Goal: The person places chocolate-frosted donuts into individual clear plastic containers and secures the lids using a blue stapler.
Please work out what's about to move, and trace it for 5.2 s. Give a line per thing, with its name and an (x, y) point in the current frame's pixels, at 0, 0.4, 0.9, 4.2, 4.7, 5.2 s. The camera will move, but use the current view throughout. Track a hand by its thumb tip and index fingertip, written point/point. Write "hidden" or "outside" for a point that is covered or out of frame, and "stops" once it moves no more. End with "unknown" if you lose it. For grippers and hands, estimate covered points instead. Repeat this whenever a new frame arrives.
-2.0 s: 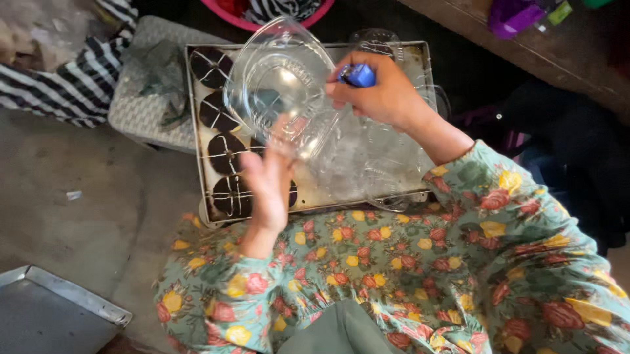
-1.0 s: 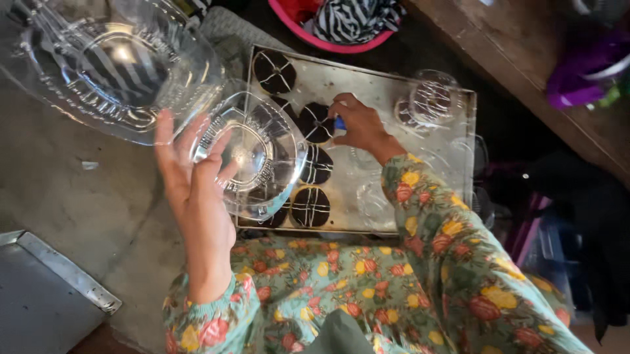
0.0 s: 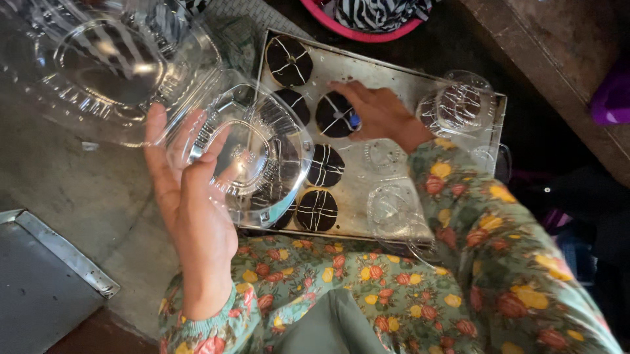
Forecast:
blue stapler: (354, 120) (453, 118) (477, 176) (438, 280) (482, 301) (446, 287)
clear plastic clamshell container: (187, 113) (262, 135) (330, 143) (439, 238) (453, 302) (397, 301)
chocolate donut with a white cross: (337, 115) (405, 109) (359, 192) hidden hidden (392, 297)
left hand: (208, 163)/(158, 116) (243, 149)/(231, 109) (296, 163)/(306, 125) unknown
right hand: (348, 146)/(334, 88) (403, 168)/(467, 44) (418, 222)/(426, 148) (435, 270)/(424, 264) (477, 289)/(454, 271) (429, 294)/(420, 282)

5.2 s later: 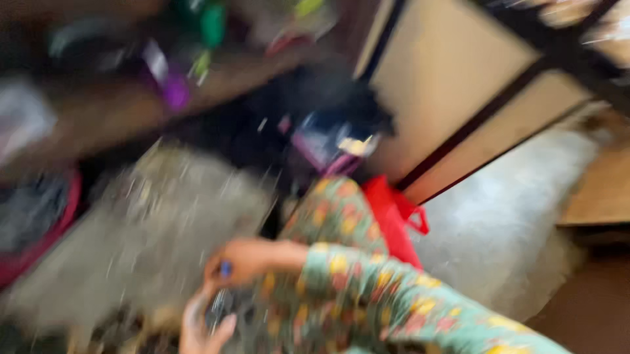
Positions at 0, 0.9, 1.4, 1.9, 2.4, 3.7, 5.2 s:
blue stapler: (225, 268) (262, 297) (252, 294) (242, 295) (238, 298) (239, 278) (228, 270)
clear plastic clamshell container: (224, 313) (176, 283) (171, 289) (173, 285) (178, 284) (156, 289) (178, 290)
chocolate donut with a white cross: (226, 313) (175, 287) (171, 287) (173, 283) (183, 281) (154, 288) (180, 288)
left hand: (239, 328)/(214, 300) (183, 255)/(161, 239) (166, 298)/(139, 295) (164, 295)/(132, 294) (180, 298)/(138, 295) (166, 307)/(119, 297) (159, 307)/(137, 288)
right hand: (216, 290)/(211, 289) (251, 281)/(253, 304) (236, 274)/(243, 308) (226, 285)/(224, 292) (220, 292)/(223, 301) (219, 265)/(218, 274) (216, 270)/(217, 275)

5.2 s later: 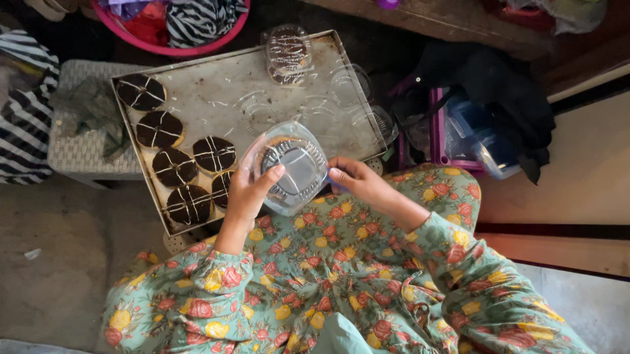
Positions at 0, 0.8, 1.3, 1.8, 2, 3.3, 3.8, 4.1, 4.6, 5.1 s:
blue stapler: (335, 183) (481, 61) outside (454, 79) (370, 120) (233, 141) (249, 146) (230, 135) (165, 97) (183, 99)
clear plastic clamshell container: (286, 167) outside outside hidden hidden hidden hidden hidden hidden hidden
chocolate donut with a white cross: (289, 167) outside outside hidden hidden hidden hidden hidden hidden hidden
clear plastic clamshell container: hidden hidden hidden hidden hidden (26, 154) outside (1, 170) (103, 144) (159, 136)
chocolate donut with double white lines: (214, 153) (214, 153) (214, 153) (214, 153) (214, 153) (214, 153) (202, 157) (201, 155) (134, 101) (190, 162)
left hand: (287, 169)/(268, 142) (239, 155)/(244, 151) unknown
right hand: (328, 176)/(322, 179) (484, 0)/outside outside unknown

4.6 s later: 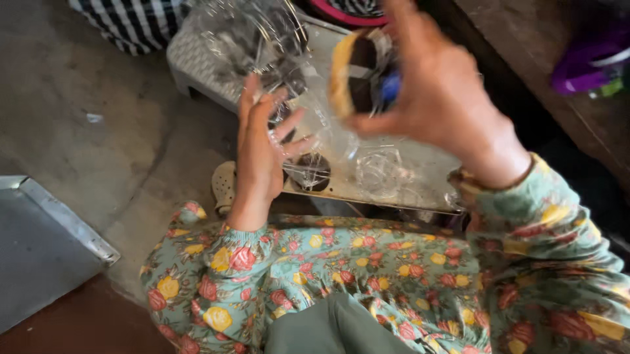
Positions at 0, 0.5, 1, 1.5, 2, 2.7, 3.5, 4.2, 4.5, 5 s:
blue stapler: (390, 88) (416, 106) (478, 128) (446, 190) (425, 197) (382, 222) (443, 195) (384, 231) (367, 242) (382, 216)
clear plastic clamshell container: (281, 88) (325, 106) (370, 138) (364, 153) (364, 144) (359, 133) (378, 174) (358, 141) (349, 137) (357, 146)
chocolate donut with double white lines: (362, 77) (339, 148) (368, 172) (364, 154) (368, 147) (362, 138) (381, 178) (359, 143) (351, 139) (360, 148)
left hand: (265, 105)/(252, 80) (301, 115)/(306, 92) (294, 123)/(348, 118) (352, 158)/(335, 112) (362, 163)/(336, 119) (367, 159)/(322, 117) (382, 205)/(355, 128) (364, 158)/(322, 119) (356, 155)/(313, 116) (361, 166)/(324, 121)
right hand: (353, 128)/(381, 25) (358, 139)/(376, 60) (487, 61)/(443, 95) (414, 163)/(417, 150) (407, 165)/(408, 168) (361, 192)/(364, 186) (445, 157)/(416, 154) (398, 201)/(370, 211) (376, 211)/(339, 224) (389, 196)/(371, 198)

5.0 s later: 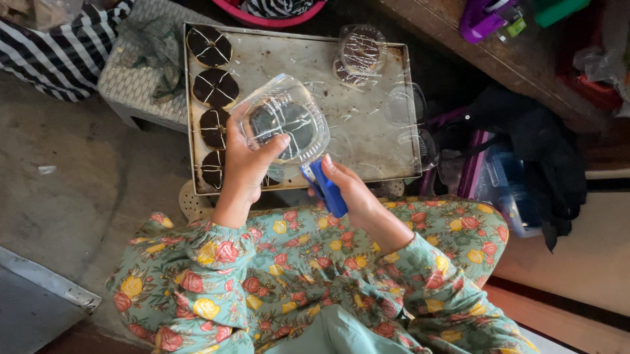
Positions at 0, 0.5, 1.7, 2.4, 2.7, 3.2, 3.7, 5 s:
blue stapler: (326, 187) (323, 184) (366, 159) (344, 176) (338, 180) (366, 170) (355, 183) (412, 228)
clear plastic clamshell container: (282, 126) (283, 126) (307, 128) (299, 122) (298, 121) (305, 145) (313, 161) (336, 149)
chocolate donut with double white lines: (282, 127) (283, 126) (308, 128) (300, 123) (299, 121) (306, 146) (315, 161) (338, 150)
left hand: (286, 142)/(247, 111) (301, 144)/(258, 109) (308, 143)/(278, 117) (309, 149)/(264, 112) (312, 144)/(268, 104) (306, 153)/(285, 117) (309, 163)/(292, 127) (341, 146)/(308, 142)
right hand: (323, 165)/(316, 175) (316, 162)/(313, 176) (365, 131)/(358, 132) (341, 158)/(333, 166) (341, 159)/(329, 164) (354, 155)/(345, 163) (347, 177)/(339, 180) (420, 216)/(409, 215)

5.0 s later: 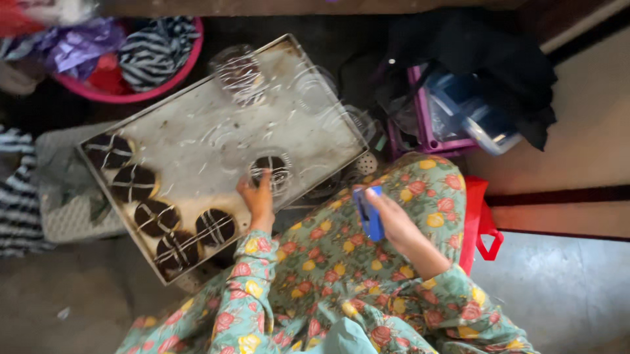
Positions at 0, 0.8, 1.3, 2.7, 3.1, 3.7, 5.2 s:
blue stapler: (369, 212) (327, 200) (332, 194) hidden (248, 169) (311, 252) (329, 260)
strip of metal staples: hidden hidden hidden hidden hidden (312, 199) (308, 212)
left hand: (268, 170)/(242, 180) (319, 206)/(315, 200) (299, 194)/(299, 189) unknown
right hand: (369, 198)/(363, 200) (329, 199)/(324, 184) (366, 165)/(357, 156) outside (359, 2)/outside (320, 205)/(314, 190) (335, 222)/(310, 215)

